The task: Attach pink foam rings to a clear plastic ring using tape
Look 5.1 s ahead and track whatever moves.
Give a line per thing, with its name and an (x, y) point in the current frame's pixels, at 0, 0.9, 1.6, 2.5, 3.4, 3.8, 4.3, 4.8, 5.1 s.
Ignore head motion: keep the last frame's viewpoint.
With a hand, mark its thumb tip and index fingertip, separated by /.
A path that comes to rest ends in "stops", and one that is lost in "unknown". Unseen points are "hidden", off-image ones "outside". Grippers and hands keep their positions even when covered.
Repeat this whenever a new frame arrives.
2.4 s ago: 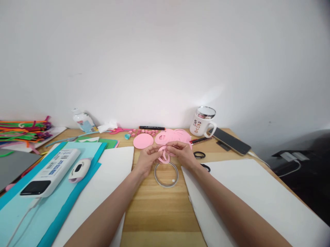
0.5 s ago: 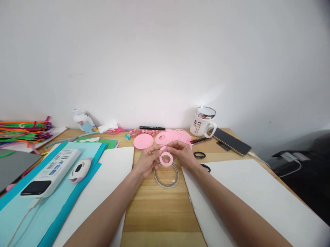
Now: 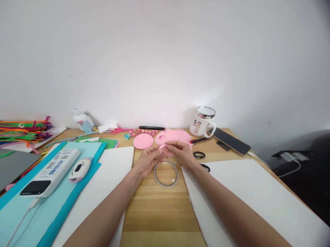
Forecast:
pink foam ring piece: (163, 148) (164, 153) (164, 159) (165, 158) (166, 165) (170, 180) (169, 179) (163, 164) (162, 159)
left hand: (164, 151)/(166, 148) (165, 155)/(166, 148) (167, 158)/(168, 151) (167, 156)/(166, 149) (173, 164)/(167, 155) (180, 178)/(170, 165) (177, 175)/(170, 164) (168, 159)/(164, 155) (165, 154)/(162, 152)
right hand: (169, 147)/(167, 144) (168, 149)/(168, 147) (166, 152)/(167, 149) (167, 151)/(167, 149) (166, 159)/(167, 155) (169, 169)/(170, 163) (169, 168)/(169, 163) (165, 157)/(165, 153) (165, 153)/(165, 150)

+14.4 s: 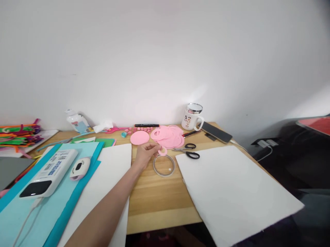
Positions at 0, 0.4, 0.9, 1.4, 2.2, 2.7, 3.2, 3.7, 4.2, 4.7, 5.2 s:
left hand: (161, 147)/(161, 148) (161, 148)/(160, 148) (161, 149)/(161, 149) (163, 152)/(161, 152) (158, 146)/(156, 146) (157, 147)/(158, 146) (157, 146)/(157, 146) (159, 145)/(160, 145) (159, 146)/(161, 146) (162, 142)/(162, 141) (162, 147)/(162, 146)

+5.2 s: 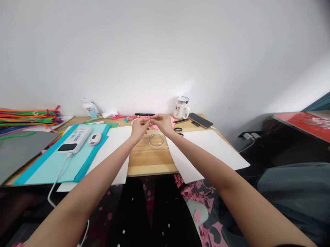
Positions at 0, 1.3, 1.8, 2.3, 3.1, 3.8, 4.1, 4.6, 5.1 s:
pink foam ring piece: (150, 125) (148, 133) (148, 129) stops
left hand: (151, 122)/(152, 122) (151, 128)/(151, 130) (149, 125)/(148, 128) stops
right hand: (150, 120)/(150, 119) (150, 128)/(149, 126) (148, 126)/(147, 124) stops

